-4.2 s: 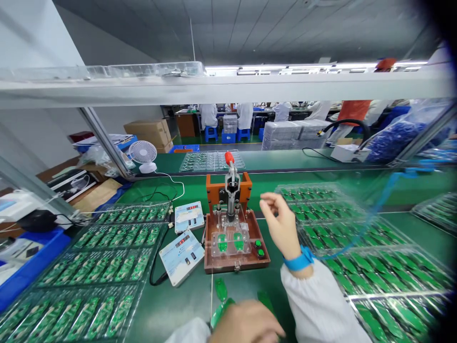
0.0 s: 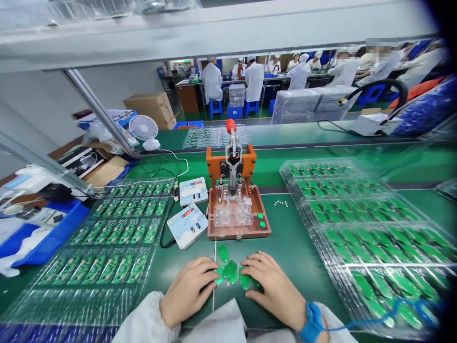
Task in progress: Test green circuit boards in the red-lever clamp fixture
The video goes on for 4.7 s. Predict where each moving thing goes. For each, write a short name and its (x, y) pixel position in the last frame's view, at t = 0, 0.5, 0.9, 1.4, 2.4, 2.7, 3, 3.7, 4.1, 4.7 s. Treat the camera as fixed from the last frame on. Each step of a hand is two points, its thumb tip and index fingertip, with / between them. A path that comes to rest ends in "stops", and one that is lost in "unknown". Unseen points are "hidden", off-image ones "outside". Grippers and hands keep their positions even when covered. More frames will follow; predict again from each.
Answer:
red-handled clamp lever: (231, 126) (231, 126) (231, 126) (231, 126) (231, 126) (229, 124) (231, 154) (234, 183) stops
green circuit board: (218, 276) (211, 275) (224, 215) stops
green circuit board: (245, 280) (250, 271) (244, 214) (241, 214) (239, 215) (239, 215) (239, 215) (239, 215) (239, 215) hidden
left hand: (213, 281)/(221, 280) (209, 282)/(212, 274) (225, 222)/(226, 217) (224, 221)/(226, 218) (232, 253)/(237, 246) (240, 262)/(244, 256) (241, 264)/(244, 258) (239, 257)/(244, 257) (216, 238)/(213, 238) (200, 228)/(199, 196)
right hand: (248, 295)/(240, 277) (254, 277)/(248, 270) (244, 219)/(243, 212) (240, 222)/(239, 215) (273, 147)/(271, 134) (221, 89)/(222, 118) (234, 143)/(217, 118) (238, 206)/(228, 195) stops

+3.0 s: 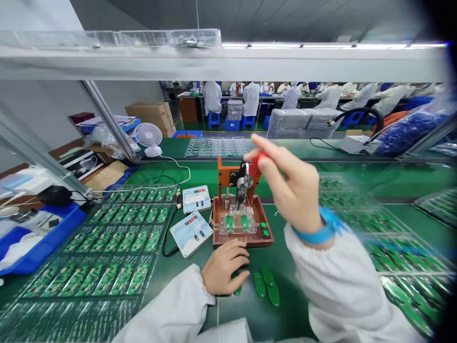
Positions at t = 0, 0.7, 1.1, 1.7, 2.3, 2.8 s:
red-handled clamp lever: (257, 165) (247, 191) stops
left hand: (248, 272)/(251, 266) (246, 265)/(251, 265) (224, 245)/(220, 245) (204, 236)/(202, 204) (197, 238)/(195, 204) (196, 240)/(196, 205)
right hand: (261, 156)/(247, 135) (249, 213)/(246, 201) stops

